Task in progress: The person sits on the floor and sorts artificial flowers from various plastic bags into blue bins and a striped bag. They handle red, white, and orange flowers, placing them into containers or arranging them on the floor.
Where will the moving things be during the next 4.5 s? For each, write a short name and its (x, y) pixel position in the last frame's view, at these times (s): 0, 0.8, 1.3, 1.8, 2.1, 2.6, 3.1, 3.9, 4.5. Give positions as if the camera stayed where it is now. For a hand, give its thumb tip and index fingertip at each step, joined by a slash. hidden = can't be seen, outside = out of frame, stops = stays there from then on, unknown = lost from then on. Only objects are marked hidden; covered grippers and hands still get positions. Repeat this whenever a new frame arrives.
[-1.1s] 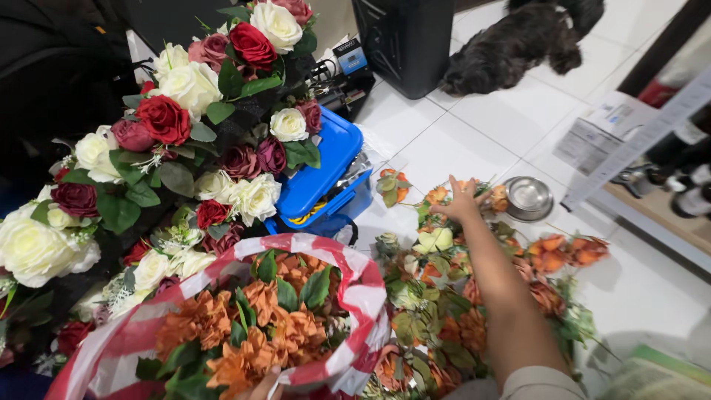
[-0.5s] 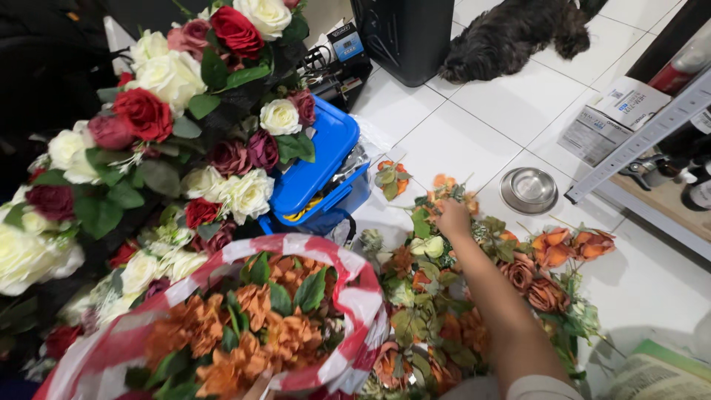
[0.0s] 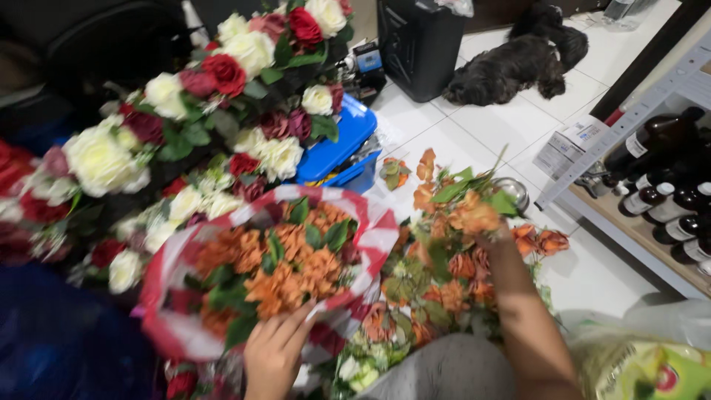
red and white striped plastic bag: (270, 273) (282, 294) (278, 298) (275, 301) (285, 295) (281, 309) (291, 305) (266, 319) (264, 297)
bunch of orange flowers with green leaves: (461, 202) (271, 301) (281, 298) (298, 285) (286, 287) (307, 275) (235, 326) stops
left hand: (300, 336)/(312, 313) (319, 353)/(325, 338) (316, 349)/(320, 335) (317, 357)/(321, 346) (315, 360)/(323, 343) (310, 356)/(317, 339) (298, 342)/(303, 329) (135, 354)/(79, 318) (206, 278)/(202, 263)
right hand: (479, 206)/(476, 196) (312, 275)/(293, 260) (265, 281)/(247, 267) (327, 253)/(299, 242) (301, 216)/(288, 193) (381, 273)/(381, 257) (380, 263)/(364, 241) (354, 210)/(333, 182) (310, 240)/(306, 201)

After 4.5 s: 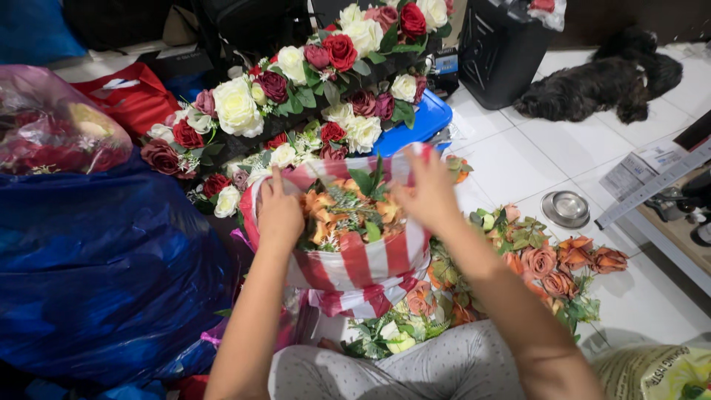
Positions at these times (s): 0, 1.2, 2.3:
red and white striped plastic bag: (342, 233) (352, 242) (325, 222)
bunch of orange flowers with green leaves: (350, 211) (354, 223) (335, 213)
left hand: (297, 209)/(295, 197) (379, 296)/(371, 281) (339, 267)/(345, 260)
right hand: (393, 191)/(397, 157) (379, 214)/(363, 192) (506, 289)/(502, 284)

